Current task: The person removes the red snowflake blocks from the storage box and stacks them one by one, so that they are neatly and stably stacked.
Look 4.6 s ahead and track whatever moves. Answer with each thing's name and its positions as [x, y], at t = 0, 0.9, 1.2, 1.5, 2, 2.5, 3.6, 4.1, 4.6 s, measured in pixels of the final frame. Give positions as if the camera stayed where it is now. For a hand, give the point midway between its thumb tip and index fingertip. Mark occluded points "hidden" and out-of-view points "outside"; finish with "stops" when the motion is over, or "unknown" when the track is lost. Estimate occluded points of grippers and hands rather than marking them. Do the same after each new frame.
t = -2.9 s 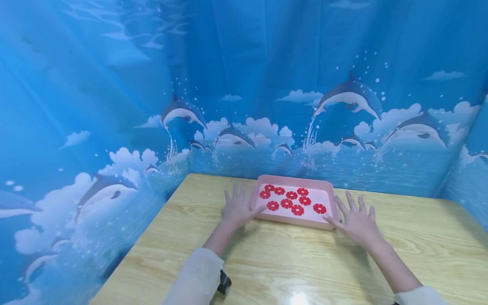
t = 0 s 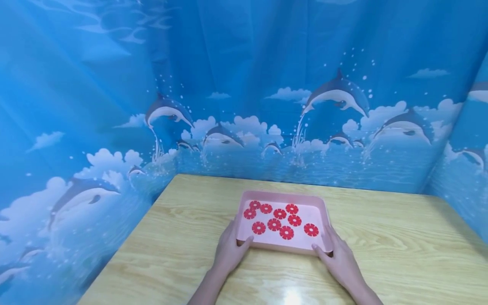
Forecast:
pink storage tray: [283, 222] [282, 232] [282, 235] stops
red snowflake block: [311, 230] [311, 230] [311, 230] [311, 230] [311, 230] [311, 230] [304, 235] stops
left hand: [244, 226] [239, 236] unknown
right hand: [320, 234] [320, 246] [320, 250] [320, 252] [318, 244] [315, 244] [318, 248] stops

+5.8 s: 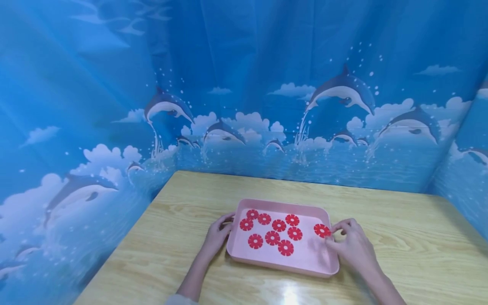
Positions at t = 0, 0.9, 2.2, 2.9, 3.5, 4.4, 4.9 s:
red snowflake block: [322, 230] [351, 234] [353, 239] stops
right hand: [328, 237] [356, 241] [360, 245] [361, 244] [334, 235] [290, 246] [291, 249]

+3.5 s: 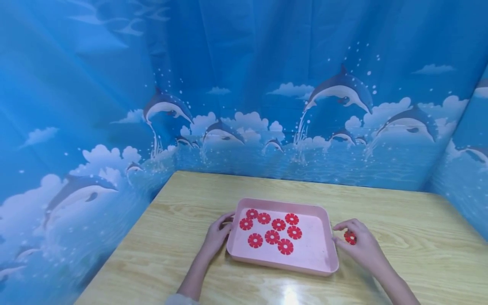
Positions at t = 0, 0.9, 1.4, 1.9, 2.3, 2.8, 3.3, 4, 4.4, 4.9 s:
red snowflake block: [285, 247] [285, 247] [285, 247] [285, 248] [285, 248] [286, 247] [287, 241] [317, 230] [342, 228] [354, 230]
right hand: [333, 234] [289, 245] [291, 248] [291, 250] [291, 251] [292, 251] [294, 246] [326, 235] [349, 234] [360, 237]

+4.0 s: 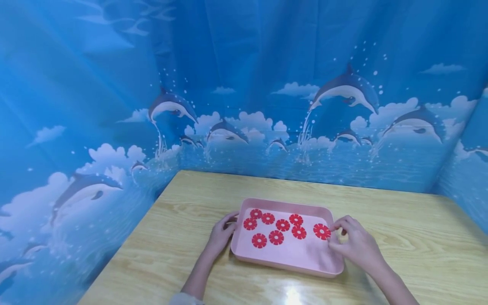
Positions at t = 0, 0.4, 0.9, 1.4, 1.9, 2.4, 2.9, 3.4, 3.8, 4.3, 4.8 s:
red snowflake block: [322, 231] [347, 229] [359, 232] [358, 236] stops
right hand: [330, 237] [354, 235] [366, 238] [366, 242] stops

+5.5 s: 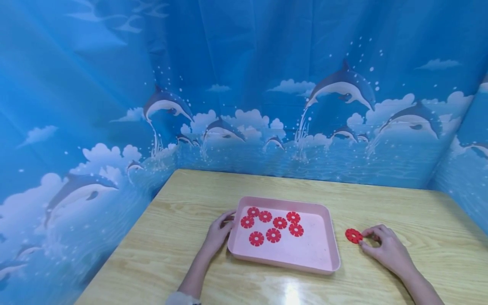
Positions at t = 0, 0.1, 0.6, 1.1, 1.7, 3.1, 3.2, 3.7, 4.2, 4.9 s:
red snowflake block: [296, 230] [296, 230] [296, 230] [296, 230] [296, 230] [297, 231] [297, 231] [307, 226] [326, 226] [351, 226]
right hand: [361, 241] [361, 240] [360, 231] [321, 226] [299, 229] [299, 233] [299, 232] [311, 229] [330, 229] [354, 230]

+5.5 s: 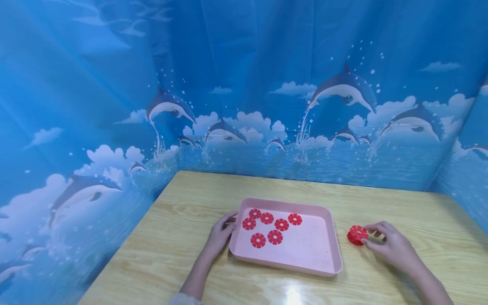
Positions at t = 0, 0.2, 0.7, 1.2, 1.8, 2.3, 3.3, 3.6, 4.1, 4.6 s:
right hand: [363, 235] [362, 236] [361, 237] [360, 238] [360, 237] [360, 238] [359, 238] [362, 234] [356, 223] [314, 217]

